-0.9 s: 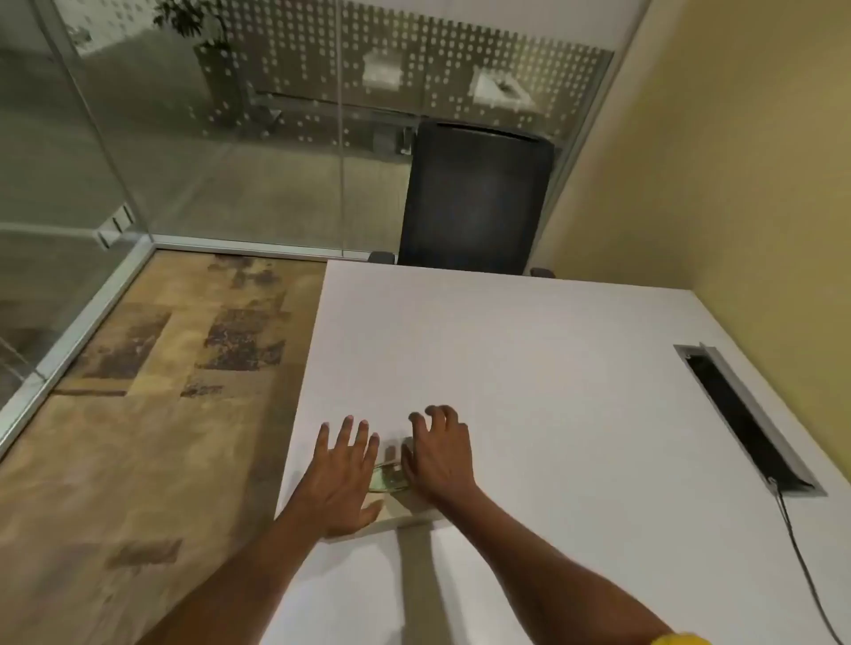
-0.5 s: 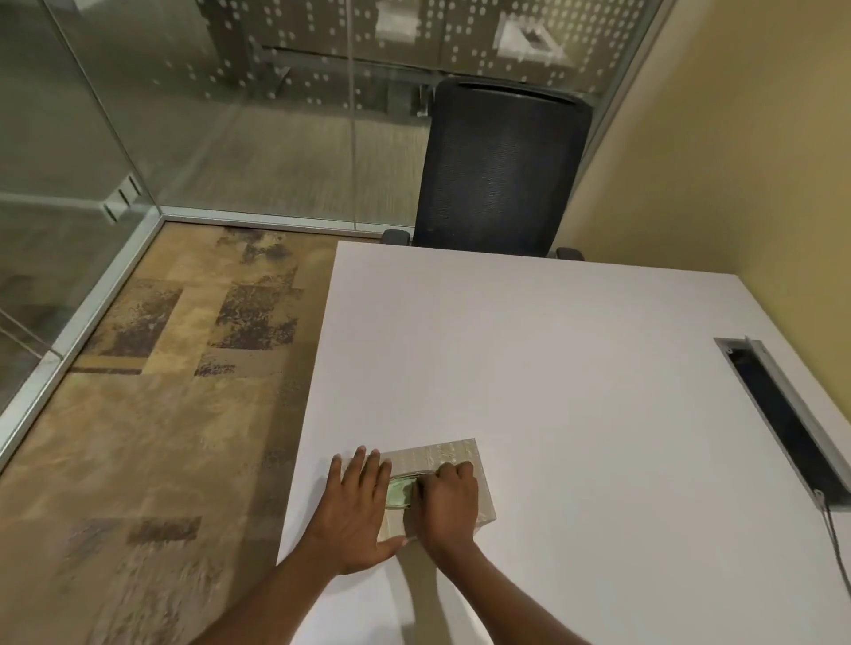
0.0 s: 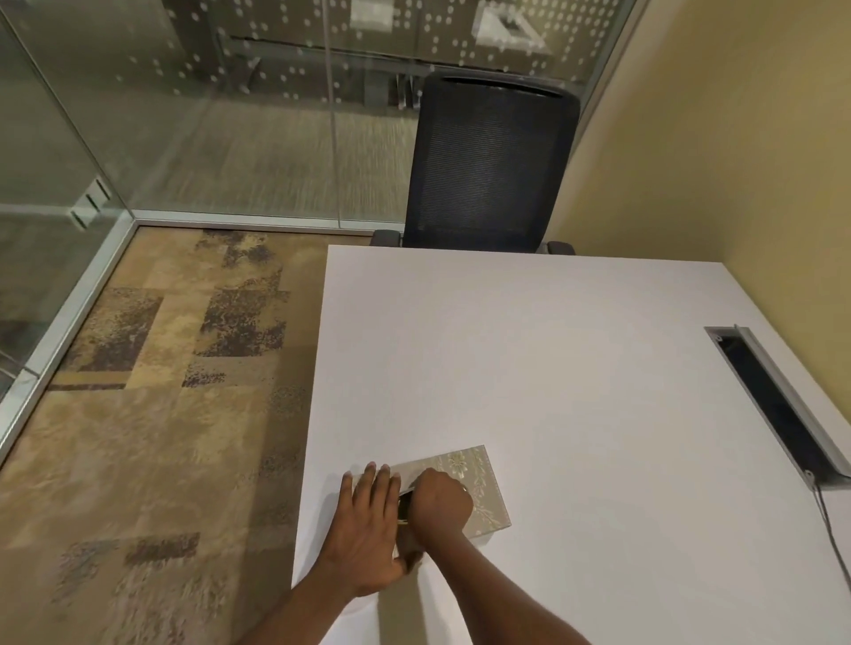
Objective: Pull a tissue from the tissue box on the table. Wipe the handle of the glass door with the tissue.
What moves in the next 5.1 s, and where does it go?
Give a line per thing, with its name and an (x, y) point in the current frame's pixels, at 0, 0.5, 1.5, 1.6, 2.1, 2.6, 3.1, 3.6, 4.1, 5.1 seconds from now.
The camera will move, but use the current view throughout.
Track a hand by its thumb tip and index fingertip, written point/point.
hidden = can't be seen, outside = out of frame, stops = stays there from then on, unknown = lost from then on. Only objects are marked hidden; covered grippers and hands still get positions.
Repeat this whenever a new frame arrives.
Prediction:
white tissue: hidden hidden (392, 477) (355, 489) hidden hidden hidden hidden hidden hidden
left hand: (418, 558)/(384, 499) (416, 561)/(386, 497) (370, 472)/(372, 471) (335, 472)/(332, 462) unknown
right hand: (424, 493)/(417, 496) (422, 501)/(419, 508) (391, 474)/(397, 475) (354, 467)/(360, 472) unknown

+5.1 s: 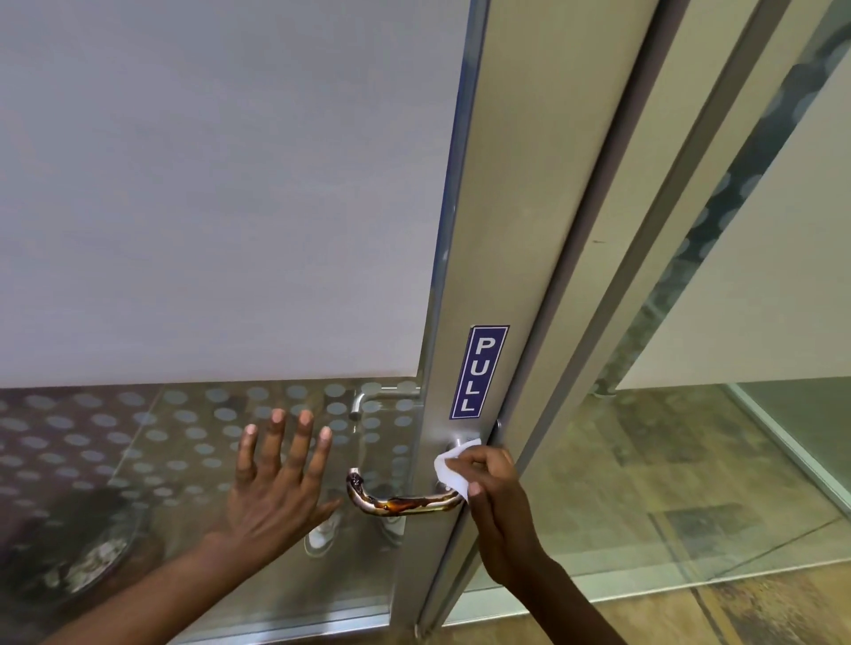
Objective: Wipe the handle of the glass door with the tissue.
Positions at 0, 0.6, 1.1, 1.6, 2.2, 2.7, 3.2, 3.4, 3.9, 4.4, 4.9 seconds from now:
white tissue: (453, 468) (456, 472) (402, 504) (345, 483) (341, 464) (500, 494) (479, 484) (480, 480) (475, 503) (387, 528) (336, 494)
left hand: (347, 479)/(321, 412) (326, 467)/(315, 416) (325, 468)/(315, 415) (324, 467)/(312, 420) (297, 470)/(272, 429) (299, 468)/(282, 427) (299, 468)/(284, 425) (297, 468)/(285, 426) (303, 467)/(285, 424) (300, 471)/(286, 424) (292, 475)/(286, 424)
right hand: (457, 477)/(429, 464) (462, 477)/(448, 455) (409, 512)/(397, 487) (364, 485)/(361, 479) (346, 446)/(335, 420) (495, 483)/(497, 470) (472, 493)/(471, 463) (466, 490)/(466, 468) (452, 498)/(452, 479) (366, 525)/(372, 502) (319, 508)/(326, 481)

